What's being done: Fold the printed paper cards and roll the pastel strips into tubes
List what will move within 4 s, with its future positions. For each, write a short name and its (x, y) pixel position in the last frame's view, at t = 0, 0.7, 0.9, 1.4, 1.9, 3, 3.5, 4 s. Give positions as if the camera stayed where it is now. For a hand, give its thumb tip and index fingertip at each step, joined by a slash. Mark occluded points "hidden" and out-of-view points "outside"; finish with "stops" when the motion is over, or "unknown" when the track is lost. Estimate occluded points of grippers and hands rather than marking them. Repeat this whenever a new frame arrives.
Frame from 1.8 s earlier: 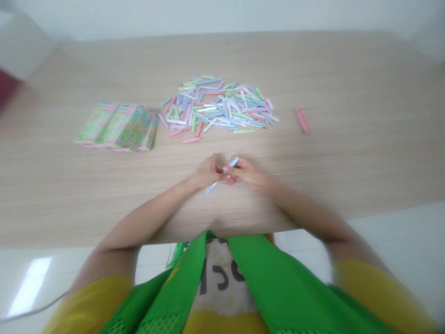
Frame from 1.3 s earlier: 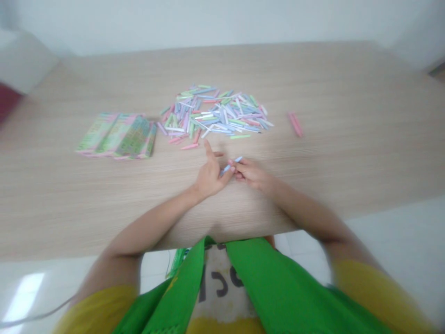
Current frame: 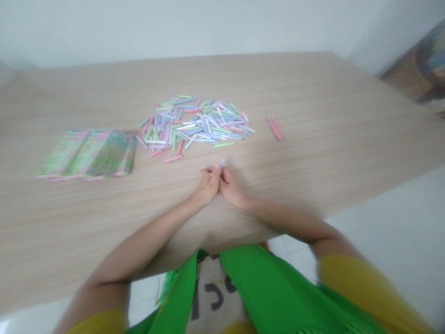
light blue pen: (219, 176) (222, 171) (219, 171) (210, 182) (213, 180) (216, 174) (214, 177) (213, 181)
light blue pen cap: (222, 163) (233, 157) (231, 157) (225, 164) (223, 169) (224, 162) (218, 164) (218, 162)
left hand: (222, 164)/(220, 177) (221, 169)/(219, 186) (219, 172)/(218, 182) (214, 175)/(220, 185) (217, 186)/(215, 183) (208, 163)/(214, 170) (207, 163)/(213, 167) unknown

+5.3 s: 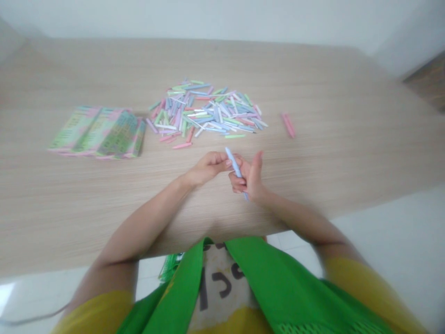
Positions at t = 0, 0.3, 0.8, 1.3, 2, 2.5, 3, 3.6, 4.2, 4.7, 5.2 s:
light blue pen: (241, 180) (237, 182) (238, 183) (242, 179) (238, 177) (239, 178) (244, 181) (248, 185) stops
light blue pen cap: (232, 158) (227, 161) (226, 162) (226, 159) (225, 158) (228, 159) (230, 170) (235, 179) (233, 176) (236, 179) (237, 178)
left hand: (238, 163)/(239, 169) (244, 166)/(233, 171) (247, 170)/(240, 175) (241, 170)/(234, 178) (241, 167)/(233, 174) (238, 169)/(224, 151) (225, 161)/(221, 165) (233, 175)/(230, 183) (228, 180)/(239, 178) (235, 174)/(231, 182) (232, 174)/(231, 178)
right hand: (259, 144)/(226, 165) (254, 153)/(222, 168) (258, 150)/(222, 164) (259, 140)/(225, 162) (249, 142)/(225, 162) (252, 147)/(225, 165) (234, 152)/(226, 177) (229, 160)/(231, 184) (234, 160)/(229, 186) (239, 158)/(233, 186) unknown

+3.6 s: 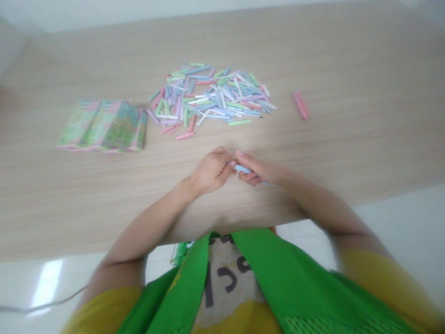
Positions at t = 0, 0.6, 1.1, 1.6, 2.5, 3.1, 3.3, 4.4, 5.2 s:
light blue pen: (255, 174) (255, 173) (255, 174) (258, 175) (259, 170) (247, 153) (242, 155) (244, 156) (244, 161)
light blue pen cap: (241, 169) (238, 166) (242, 169) (243, 168) (238, 164) (211, 149) (215, 155) (211, 149) (212, 161)
left hand: (238, 164)/(236, 174) (233, 170)/(245, 168) (240, 163)/(236, 172) (237, 163)/(236, 168) (230, 165)/(239, 165) (216, 152)/(214, 149) (220, 157)/(216, 152) (220, 156)/(212, 149) (235, 156)/(237, 153)
right hand: (233, 149)/(237, 174) (239, 148)/(234, 176) (244, 146)/(239, 176) unknown

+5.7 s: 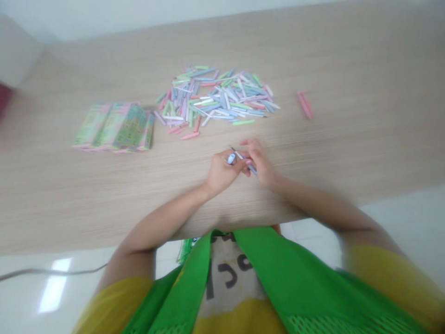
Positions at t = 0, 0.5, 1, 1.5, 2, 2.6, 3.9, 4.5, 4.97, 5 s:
light blue pen: (246, 162) (250, 165) (244, 159) (237, 152) (230, 144) (252, 155) (256, 149) (254, 146) (249, 147) (249, 148)
light blue pen cap: (231, 159) (236, 167) (233, 169) (232, 165) (211, 143) (237, 158) hidden hidden (229, 165) (229, 165)
left hand: (257, 159)/(247, 162) (243, 167)/(237, 165) (247, 171)/(233, 175) (244, 169)/(233, 171) (235, 139)/(222, 146) (263, 157)/(249, 152) (241, 162)/(237, 170) (236, 153)/(232, 167) (238, 162)/(235, 171) (239, 163)/(235, 171)
right hand: (248, 144)/(242, 146) (240, 164)/(236, 159) (239, 164)/(241, 171) (236, 168)/(231, 163) (261, 154)/(250, 161) (259, 136)/(255, 153) (258, 135)/(255, 150) (255, 131)/(244, 148) (241, 137)/(230, 149) (240, 137)/(230, 149)

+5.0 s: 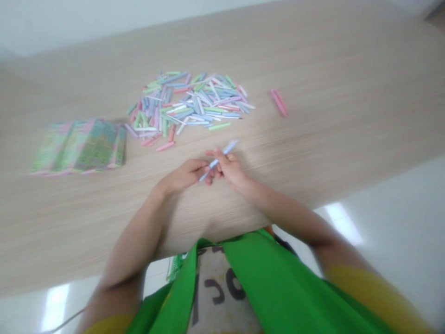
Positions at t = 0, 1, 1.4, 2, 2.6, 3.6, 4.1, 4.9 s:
light blue pen cap: (206, 173) (212, 164) (214, 167) (216, 164) (216, 160) (212, 162) (212, 161) (208, 159)
left hand: (214, 170)/(214, 178) (219, 168)/(211, 153) (211, 156)/(217, 168) (214, 166)/(205, 155) (208, 159)/(205, 164) (207, 163)/(211, 181) (209, 162)/(210, 160) (213, 159)/(211, 156)
right hand: (212, 144)/(205, 156) (215, 147)/(224, 165) (211, 150)/(222, 165) (213, 148)/(225, 161) (224, 138)/(234, 155) (218, 142)/(228, 157) (219, 143)/(220, 150) (221, 145)/(222, 151)

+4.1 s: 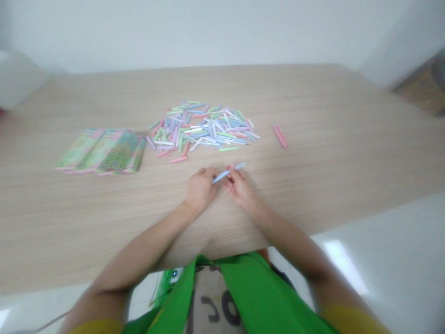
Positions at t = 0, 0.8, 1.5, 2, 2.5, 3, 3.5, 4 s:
light blue pen: (232, 170) (233, 170) (242, 165) (241, 167) (242, 168) (243, 168) (241, 169) (239, 169)
light blue pen cap: (219, 177) (218, 177) (207, 173) (171, 174) (180, 184) (183, 170) (188, 173) (184, 187)
left hand: (216, 179)/(217, 176) (221, 176)/(219, 173) (212, 168)/(215, 165) (199, 162)/(190, 173) (192, 161)/(193, 159) (194, 164)/(195, 163) (200, 165)/(196, 163) (221, 178)/(219, 182)
right hand: (228, 163)/(228, 169) (229, 165)/(229, 170) (242, 156)/(243, 165) (243, 164)/(244, 167) (244, 161)/(245, 166) (244, 162)/(247, 165) (240, 161)/(242, 168) (239, 158)/(239, 171)

